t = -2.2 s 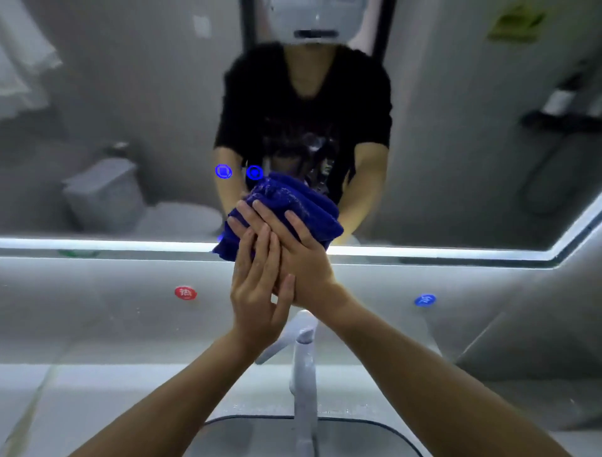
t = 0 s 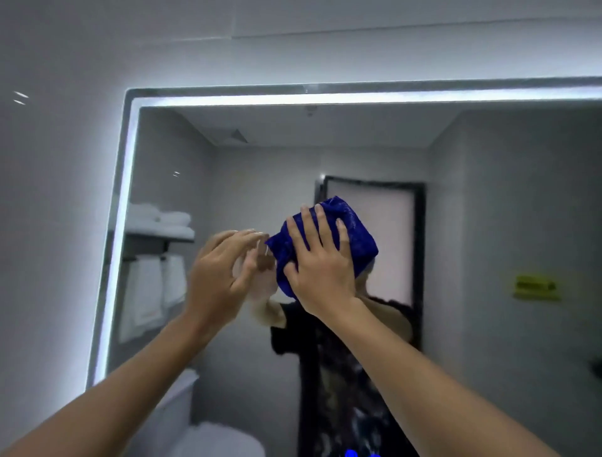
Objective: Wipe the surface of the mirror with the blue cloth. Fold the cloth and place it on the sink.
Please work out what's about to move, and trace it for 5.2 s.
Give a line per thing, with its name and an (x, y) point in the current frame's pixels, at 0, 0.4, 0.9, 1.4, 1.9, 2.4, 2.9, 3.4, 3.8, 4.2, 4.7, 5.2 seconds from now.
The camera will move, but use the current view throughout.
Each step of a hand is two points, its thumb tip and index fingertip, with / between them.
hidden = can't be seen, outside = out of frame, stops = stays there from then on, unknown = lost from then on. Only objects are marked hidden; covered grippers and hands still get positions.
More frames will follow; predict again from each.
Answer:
blue cloth: hidden (347, 274) (374, 366) (370, 404) (374, 417) outside outside outside outside outside outside outside

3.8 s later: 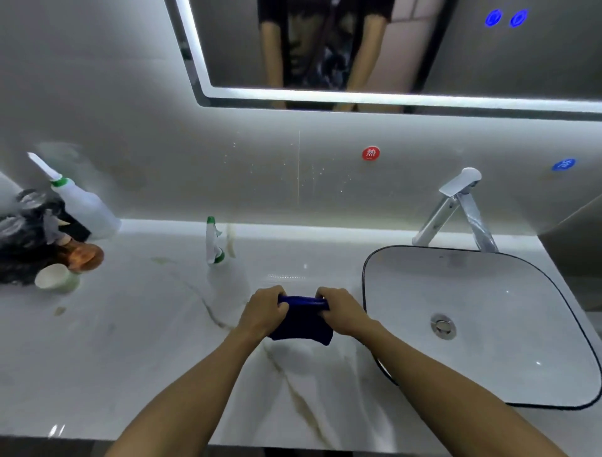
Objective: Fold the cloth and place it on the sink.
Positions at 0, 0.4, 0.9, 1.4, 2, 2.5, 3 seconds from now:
blue cloth: (303, 318) (296, 321) (301, 267) (295, 304) (293, 297) (291, 297) (287, 300)
left hand: (280, 303)/(285, 305) (275, 311)/(279, 311) (278, 268)/(286, 264) (284, 316)/(281, 303) (300, 322)/(294, 278) (296, 295)/(286, 278) (235, 273)/(193, 257)
right hand: (322, 309)/(319, 307) (320, 312)/(314, 310) (321, 267)/(318, 262) (312, 311)/(316, 301) (302, 312)/(303, 277) (298, 311)/(304, 279) (295, 308)/(306, 280)

